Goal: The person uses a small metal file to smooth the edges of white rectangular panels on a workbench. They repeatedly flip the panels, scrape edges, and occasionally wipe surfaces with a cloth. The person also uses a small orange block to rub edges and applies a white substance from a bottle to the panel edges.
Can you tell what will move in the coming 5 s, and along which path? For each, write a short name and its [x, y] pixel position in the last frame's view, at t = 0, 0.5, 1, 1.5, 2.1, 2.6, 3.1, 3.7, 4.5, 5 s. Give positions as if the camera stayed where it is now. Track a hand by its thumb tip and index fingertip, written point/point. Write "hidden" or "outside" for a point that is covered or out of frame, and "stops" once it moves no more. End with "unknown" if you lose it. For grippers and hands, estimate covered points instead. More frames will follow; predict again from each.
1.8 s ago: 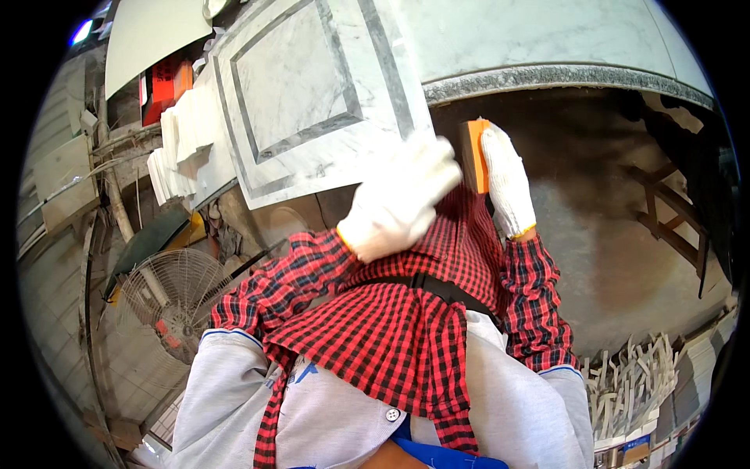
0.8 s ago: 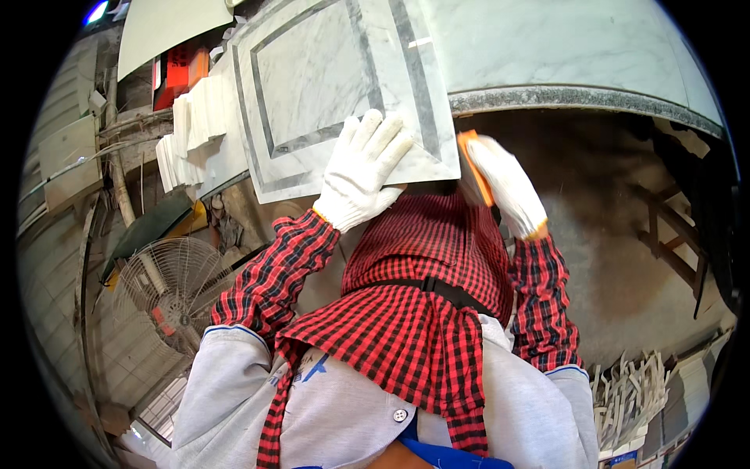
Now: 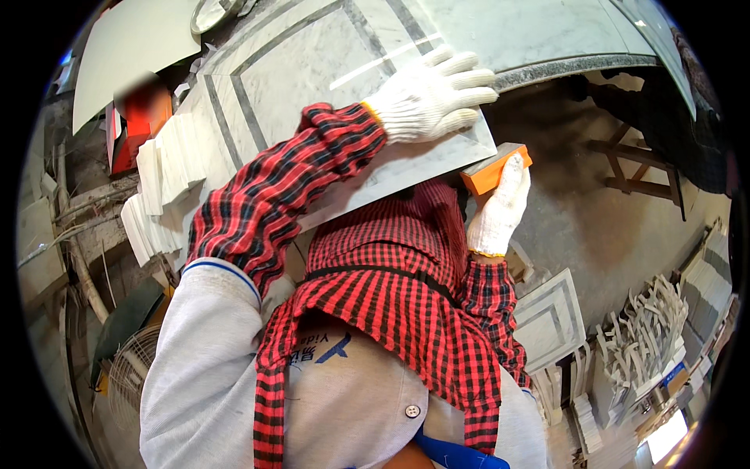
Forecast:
white marble tile with gray square borders: [319, 88] [316, 86] [317, 75] [319, 71] [328, 68] [325, 69] [304, 85] [304, 85] [296, 100] [297, 101]
orange sanding block: [496, 169] [484, 177] [483, 181] [503, 179] [501, 190] [517, 172] [541, 174] [533, 12] stops
left hand: [471, 117]/[489, 95] [481, 117]/[497, 97] [490, 128]/[484, 123] [496, 140]/[486, 137] [500, 143]/[490, 138] [492, 84]/[500, 65] [466, 100]/[452, 66] [481, 197]/[474, 182] [463, 149]/[466, 148] [452, 157]/[457, 149]
right hand: [512, 162]/[507, 154] [495, 168]/[500, 170] [514, 185]/[510, 173] [529, 174]/[522, 168] [525, 179]/[518, 172] [525, 152]/[521, 140] [529, 157]/[523, 149] [520, 19]/outside [515, 17]/outside [520, 19]/outside

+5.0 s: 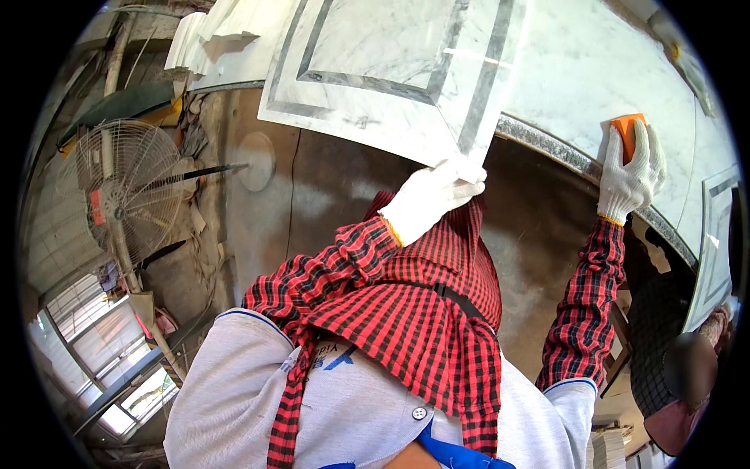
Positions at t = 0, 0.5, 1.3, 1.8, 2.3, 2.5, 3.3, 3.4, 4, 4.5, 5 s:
white marble tile with gray square borders: [381, 35] [383, 31] [392, 42] [399, 52] [392, 38] [392, 38] [402, 22] [403, 21] [412, 27] [421, 31] [404, 29]
orange sanding block: [627, 135] [621, 128] [644, 135] stops
small flat metal file: hidden hidden hidden outside [585, 60] [522, 199] [471, 184] [471, 182] [465, 184] [460, 185] [514, 206]
left hand: [460, 174]/[471, 172] [469, 184]/[475, 178] [458, 176]/[477, 182] [465, 185]/[486, 193] [408, 195]/[417, 185] [459, 110]/[471, 77] [491, 76]/[505, 37] [491, 76]/[506, 37] [490, 77]/[507, 39] [498, 84]/[509, 44] [499, 146]/[508, 113]
right hand: [615, 129]/[636, 122] [612, 129]/[632, 114] outside outside [613, 92]/[602, 89] [530, 225]/[522, 216] [477, 199]/[476, 186] [476, 201]/[474, 187] [468, 210]/[469, 193] [462, 212]/[457, 200] [513, 231]/[507, 222]

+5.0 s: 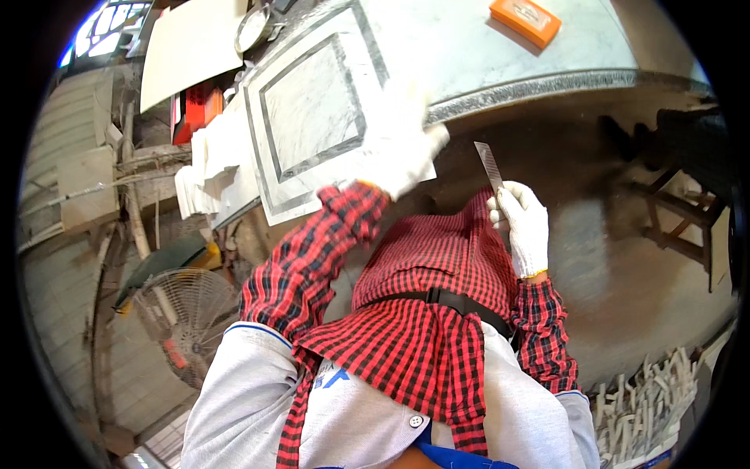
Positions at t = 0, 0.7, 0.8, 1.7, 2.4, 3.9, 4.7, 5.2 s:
white marble tile with gray square borders: [311, 103] [304, 115] [303, 114] [308, 118] [246, 99] outside outside [247, 7]
small flat metal file: [490, 169] [455, 137] [455, 142] [423, 170] outside outside outside hidden
left hand: [436, 131]/[424, 103] [370, 208]/[363, 174] [371, 206]/[365, 168] [367, 185]/[373, 157] [234, 102]/[234, 63] outside outside outside
right hand: [502, 190]/[496, 187] [462, 157]/[451, 145] [462, 165]/[451, 153] [437, 155]/[429, 161] outside outside outside unknown

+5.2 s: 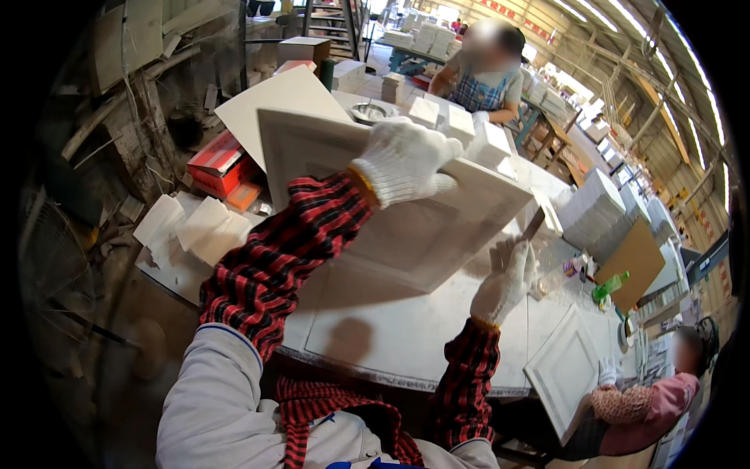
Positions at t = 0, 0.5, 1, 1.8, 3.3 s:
white marble tile with gray square borders: [381, 205] [376, 280] [346, 356] [332, 339] [336, 322]
small flat metal file: [533, 225] [528, 264] [455, 359] [424, 408] [410, 396]
left hand: [447, 183]/[444, 155] [399, 288]/[413, 271] [351, 410]/[381, 401] [346, 403]/[371, 392] [345, 382]/[370, 366]
right hand: [526, 246]/[516, 237] [516, 291]/[504, 272] [451, 377]/[445, 365] [430, 420]/[425, 414] [418, 407]/[417, 395]

